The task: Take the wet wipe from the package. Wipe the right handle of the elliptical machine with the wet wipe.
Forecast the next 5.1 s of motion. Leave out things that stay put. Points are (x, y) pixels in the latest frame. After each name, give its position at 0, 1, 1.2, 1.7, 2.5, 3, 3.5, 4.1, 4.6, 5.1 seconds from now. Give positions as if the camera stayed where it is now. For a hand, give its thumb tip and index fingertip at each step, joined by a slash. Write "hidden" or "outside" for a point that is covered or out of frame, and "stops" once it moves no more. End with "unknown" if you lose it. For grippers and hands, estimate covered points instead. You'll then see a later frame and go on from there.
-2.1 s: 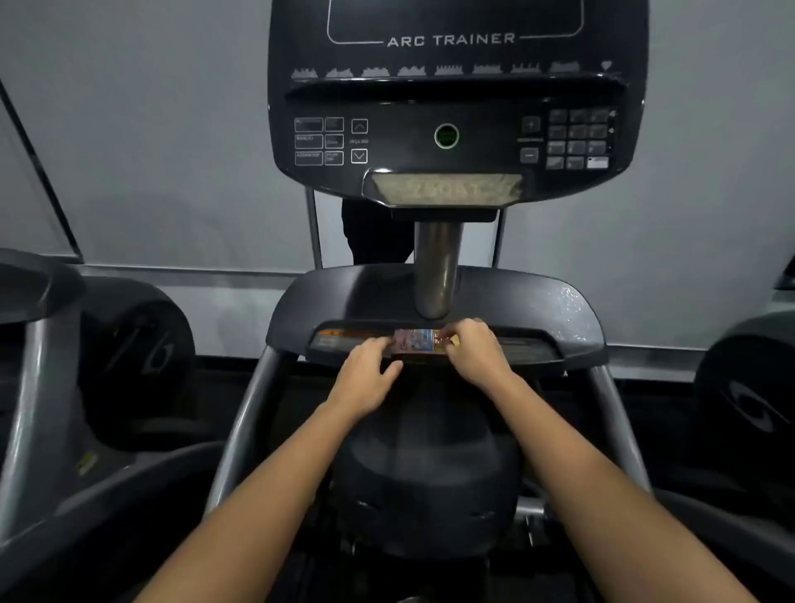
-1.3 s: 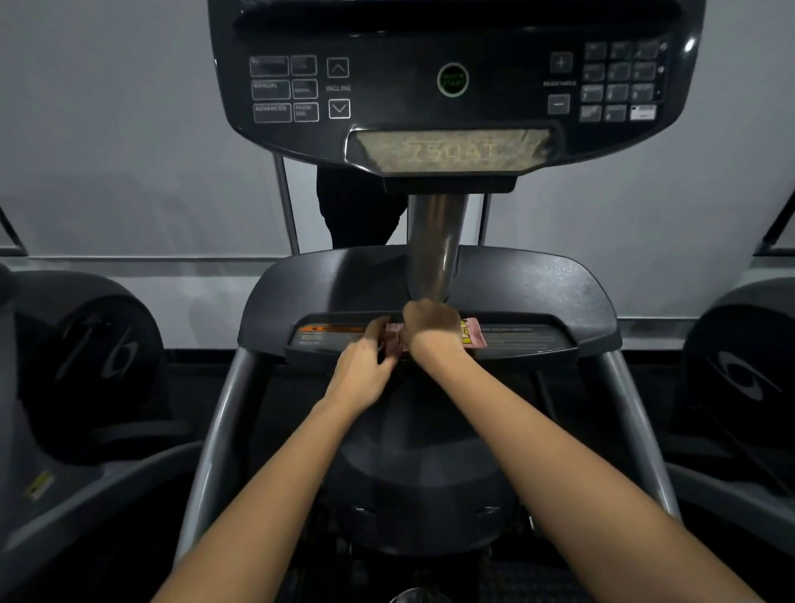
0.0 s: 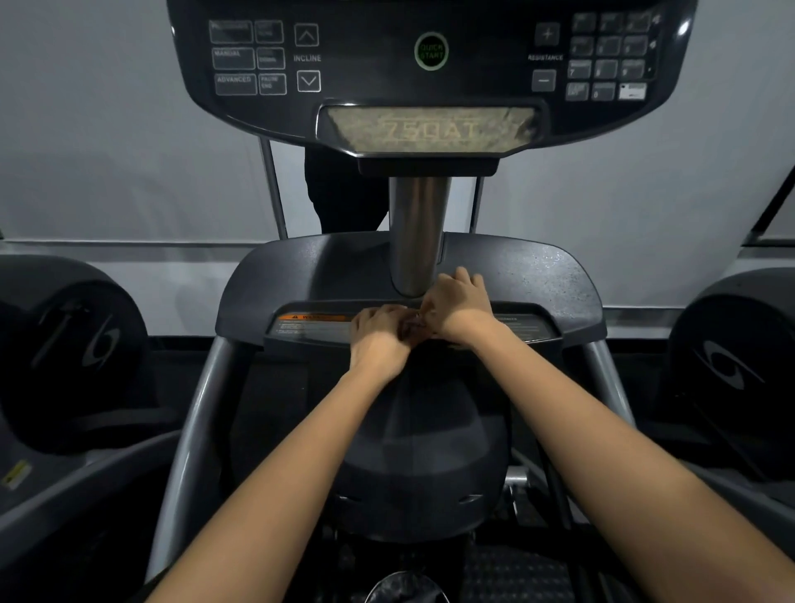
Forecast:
white wet wipe: hidden (423, 304) (440, 285) (461, 344) (451, 334) outside hidden hidden hidden hidden
left hand: (425, 325)/(415, 307) (431, 329)/(417, 322) (429, 328)/(411, 321) (431, 324)/(425, 301) (436, 319)/(431, 327) outside unknown
right hand: (417, 304)/(423, 306) (427, 285)/(426, 284) (456, 257)/(453, 253) (455, 329)/(435, 314) (452, 293)/(442, 283) outside unknown

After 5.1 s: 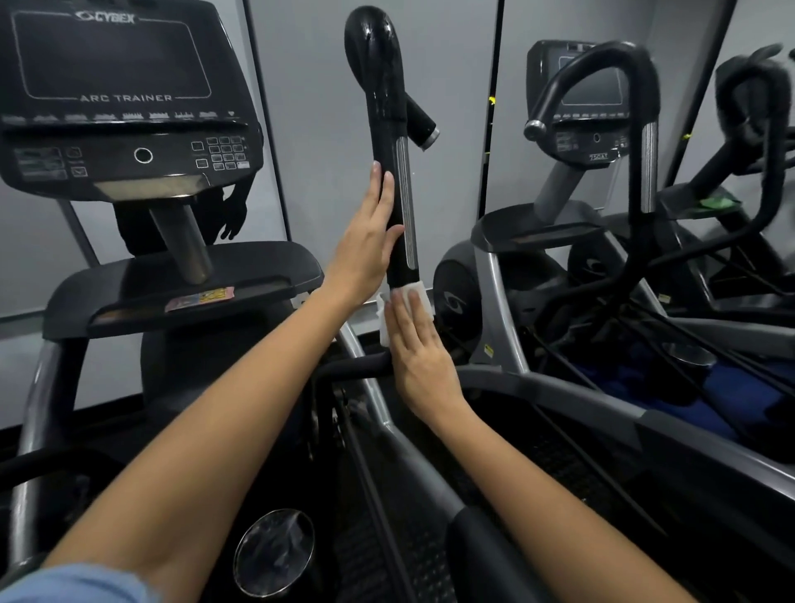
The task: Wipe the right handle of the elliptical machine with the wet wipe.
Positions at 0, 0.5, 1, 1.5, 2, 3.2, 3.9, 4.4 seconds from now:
white wet wipe: (405, 311) (404, 312) (399, 326) (399, 315) (413, 288) (427, 292) (407, 312) (408, 298)
right hand: (405, 347)/(394, 300) (404, 348)/(393, 301) (401, 355)/(411, 310) (400, 343)/(418, 298) (400, 313)/(423, 274) (409, 300)/(402, 292) (388, 348)/(406, 304) (386, 335)/(389, 291)

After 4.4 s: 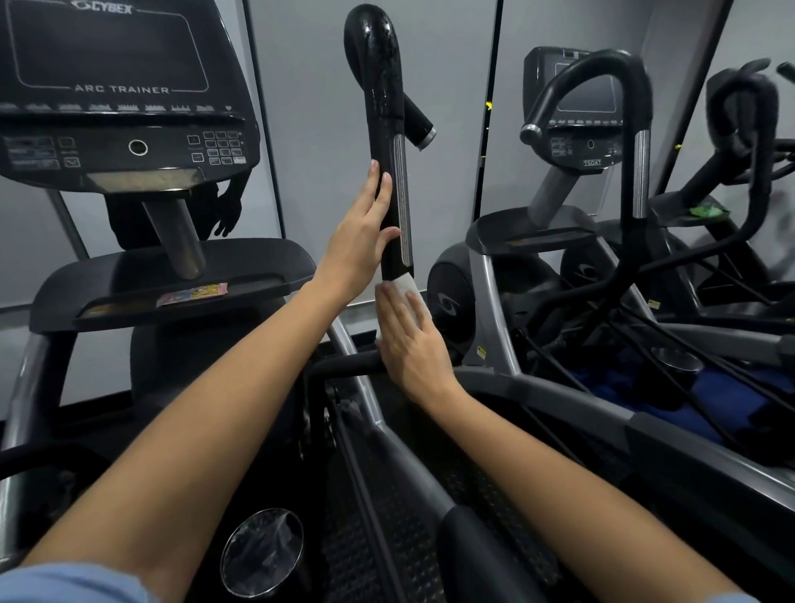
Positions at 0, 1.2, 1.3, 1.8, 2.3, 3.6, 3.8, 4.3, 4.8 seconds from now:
white wet wipe: (402, 296) (403, 299) (401, 298) (403, 299) (400, 267) (403, 215) (401, 256) (394, 243) (394, 225)
left hand: (393, 228)/(384, 170) (394, 228)/(385, 172) (394, 228)/(385, 172) (394, 228)/(385, 172) (380, 204)/(380, 164) (389, 170)/(385, 110) stops
right hand: (380, 333)/(384, 288) (401, 333)/(402, 290) (404, 327)/(409, 283) (403, 317)/(419, 277) (394, 282)/(411, 240) (386, 265)/(382, 220) (394, 305)/(385, 256) (386, 300)/(381, 244) (387, 259)/(390, 208)

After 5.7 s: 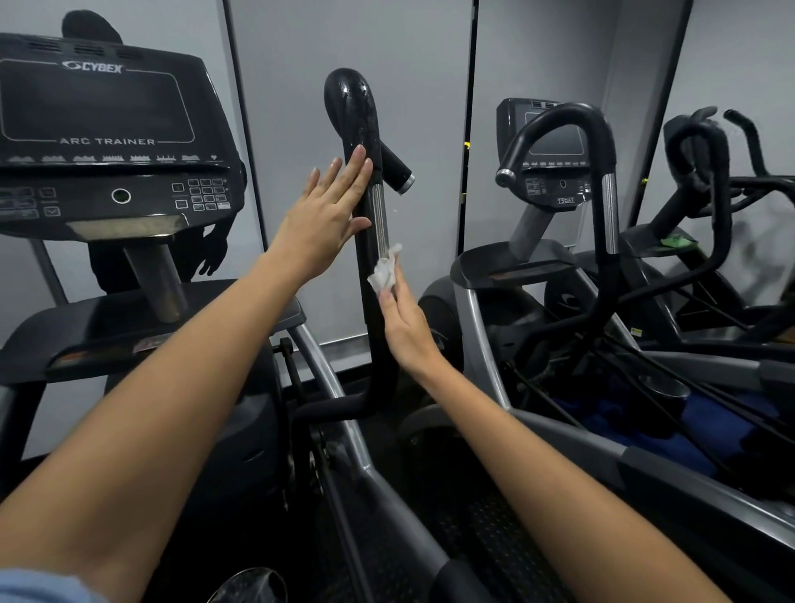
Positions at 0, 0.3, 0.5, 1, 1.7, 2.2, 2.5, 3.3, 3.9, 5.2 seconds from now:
white wet wipe: (385, 271) (387, 256) (390, 275) (386, 258) (378, 291) (374, 262) (373, 267) (373, 261) (376, 200) (376, 216)
left hand: (366, 219)/(365, 162) (365, 220)/(365, 161) (365, 220)/(365, 160) (364, 221)/(366, 161) (364, 219)/(366, 160) (367, 218)/(366, 159) (361, 206)/(366, 155) (392, 366)/(381, 338) (392, 376)/(376, 343) (397, 375)/(384, 323)
right hand: (381, 287)/(394, 253) (385, 262)/(388, 243) (387, 279)/(389, 264) (386, 262)/(385, 248) (361, 326)/(369, 282) (363, 297)/(367, 246) (374, 302)/(372, 247) (361, 301)/(366, 248) (344, 244)/(349, 192) (372, 235)/(385, 204)

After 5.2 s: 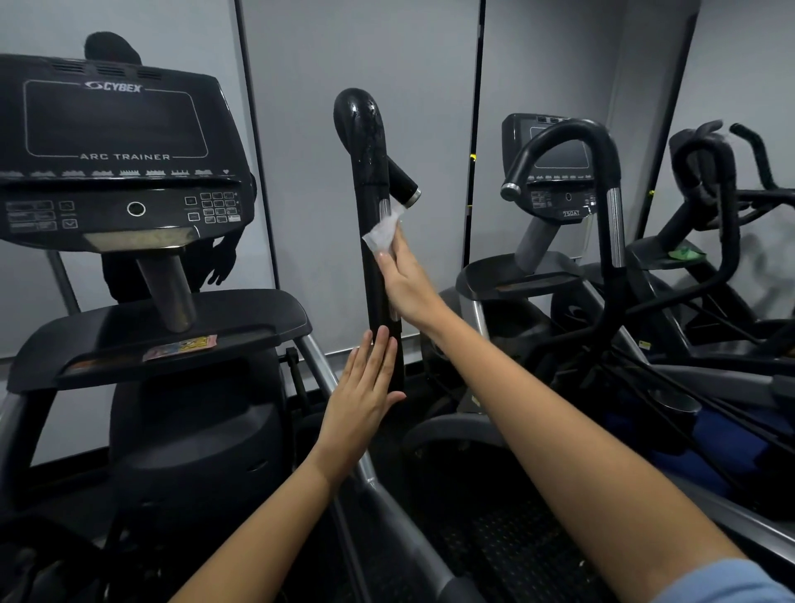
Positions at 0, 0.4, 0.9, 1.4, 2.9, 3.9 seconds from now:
white wet wipe: (383, 230) (392, 223) (392, 216) (380, 210) (379, 155) (364, 152)
left hand: (402, 388)/(389, 335) (402, 388)/(389, 335) (404, 390)/(390, 335) (403, 389)/(390, 335) (390, 301)/(373, 255) (392, 303)/(374, 254)
right hand: (378, 249)/(391, 219) (391, 229)/(376, 231) (394, 205)/(368, 224) (385, 207)/(379, 201) (398, 156)/(381, 151) (388, 183)/(371, 176)

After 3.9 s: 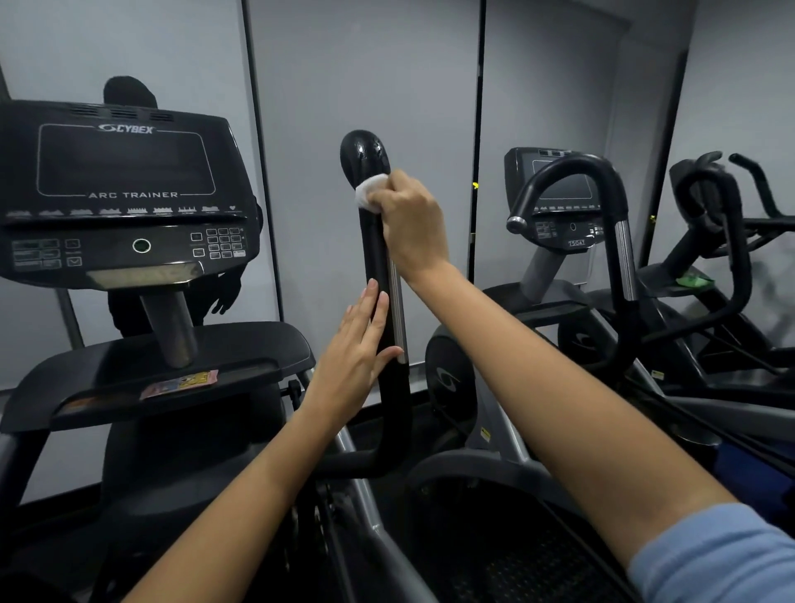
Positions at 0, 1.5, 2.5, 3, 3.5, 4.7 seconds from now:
white wet wipe: (370, 193) (390, 180) (384, 212) (382, 222) (384, 221) (401, 234)
right hand: (394, 223)/(378, 216) (404, 198)/(392, 191) (404, 224)/(392, 222) (404, 228)/(390, 230) (407, 231)/(390, 227) (400, 248)/(396, 240)

